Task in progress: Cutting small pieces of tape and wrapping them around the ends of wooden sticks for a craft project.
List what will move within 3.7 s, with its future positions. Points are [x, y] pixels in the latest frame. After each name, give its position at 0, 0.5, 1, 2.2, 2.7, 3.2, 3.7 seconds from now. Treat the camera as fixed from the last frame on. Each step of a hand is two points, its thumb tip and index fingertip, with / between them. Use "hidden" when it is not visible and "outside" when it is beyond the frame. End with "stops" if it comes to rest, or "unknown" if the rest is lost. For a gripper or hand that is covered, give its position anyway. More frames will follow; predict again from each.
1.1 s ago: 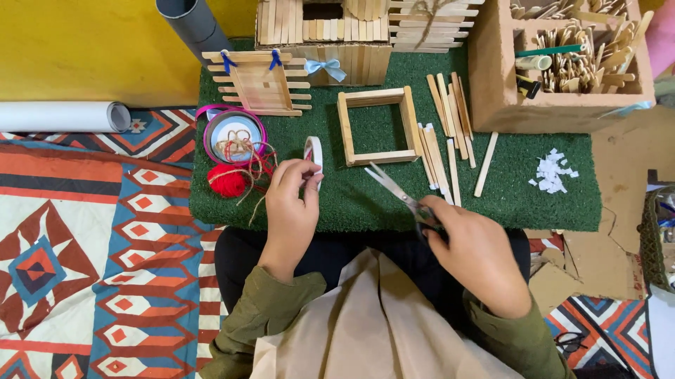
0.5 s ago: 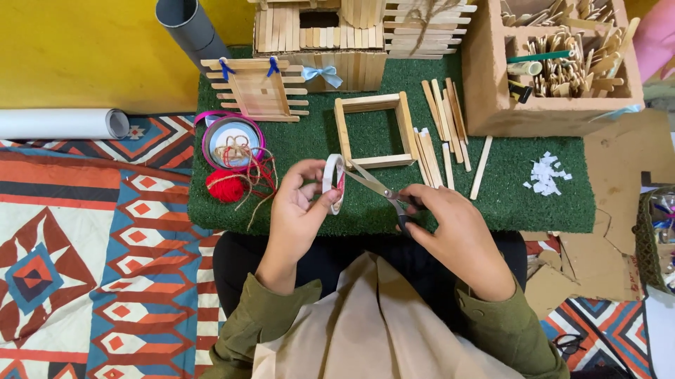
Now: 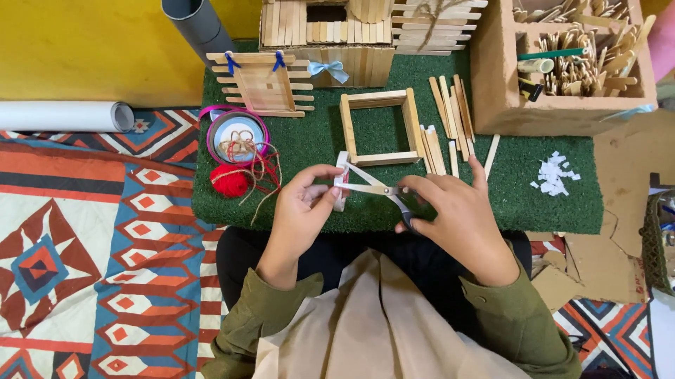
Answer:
white tape roll: [342, 180] [348, 190] [343, 187] [359, 194] [309, 162] stops
black-handled scissors: [385, 192] [378, 193] [381, 179] [367, 179] stops
wooden stick with taped tip: [455, 164] [455, 164] [455, 164] [455, 164] [465, 164] [387, 206] [368, 199]
left hand: [341, 190]/[344, 172] [350, 200]/[355, 180] [344, 202]/[344, 178] [362, 212]/[361, 180] [328, 181]/[326, 138] [411, 221]/[404, 187] [366, 196]/[370, 191]
right hand: [412, 222]/[402, 183] [412, 211]/[391, 184] [405, 208]/[396, 168] [366, 182]/[369, 180] [460, 177]/[478, 161] [411, 212]/[413, 200] [418, 194]/[418, 198]

